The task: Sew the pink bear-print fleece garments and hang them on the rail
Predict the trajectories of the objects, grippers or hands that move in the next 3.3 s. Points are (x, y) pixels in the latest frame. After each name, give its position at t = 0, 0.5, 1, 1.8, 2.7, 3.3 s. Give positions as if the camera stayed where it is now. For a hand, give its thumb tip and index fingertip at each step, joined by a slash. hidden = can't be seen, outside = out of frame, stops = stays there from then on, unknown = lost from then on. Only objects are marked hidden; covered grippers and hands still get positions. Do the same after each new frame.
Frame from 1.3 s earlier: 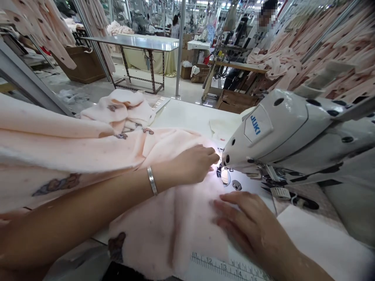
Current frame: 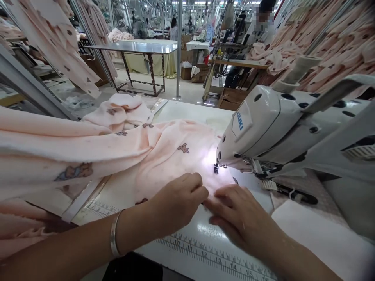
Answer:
pink bear-print fleece garment: (149, 152) (150, 152) (129, 186) (134, 182) (140, 181) (140, 198)
left hand: (191, 199)/(201, 204) (207, 206)/(200, 205) (188, 196)/(192, 173) (204, 208)/(198, 209) (208, 196)/(217, 203) (206, 177)/(212, 179)
right hand: (215, 216)/(205, 199) (217, 216)/(212, 205) (231, 219)/(221, 200) (241, 220)/(231, 209) (235, 214)/(234, 224) (227, 191)/(227, 196)

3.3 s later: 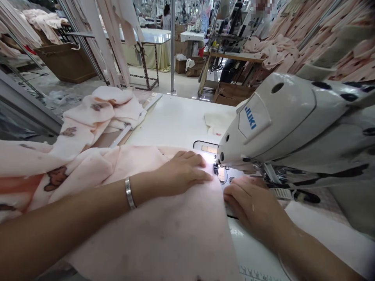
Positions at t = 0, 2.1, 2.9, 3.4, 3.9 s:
pink bear-print fleece garment: (132, 207) (99, 190) (140, 145) (136, 147) (138, 150)
left hand: (206, 180)/(212, 181) (177, 240)/(185, 195) (209, 158)/(211, 155) (214, 175)/(210, 171) (212, 183)/(216, 170)
right hand: (229, 193)/(228, 198) (213, 271)/(201, 249) (239, 197)/(228, 186) (223, 188)/(212, 181) (222, 196)/(215, 194)

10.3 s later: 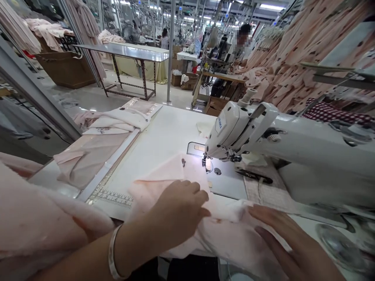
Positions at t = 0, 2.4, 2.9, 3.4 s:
pink bear-print fleece garment: (141, 222) (164, 228) (165, 219) (169, 225)
pale pink fleece pocket piece: (179, 172) (171, 169) (171, 164) (172, 168)
left hand: (205, 209)/(204, 204) (206, 187)/(206, 176) (206, 184)/(208, 169) (211, 202)/(207, 190)

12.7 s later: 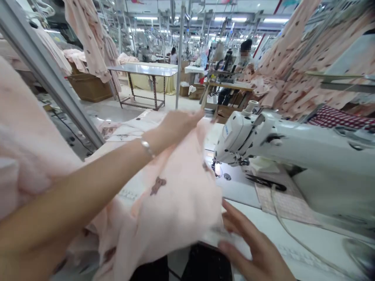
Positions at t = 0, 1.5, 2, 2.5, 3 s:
pink bear-print fleece garment: (161, 199) (170, 215) (178, 212) (173, 208) (178, 203)
left hand: (193, 129)/(195, 126) (212, 185)/(208, 186) (208, 179)/(206, 183) (211, 183)/(214, 181) (213, 179)/(214, 178)

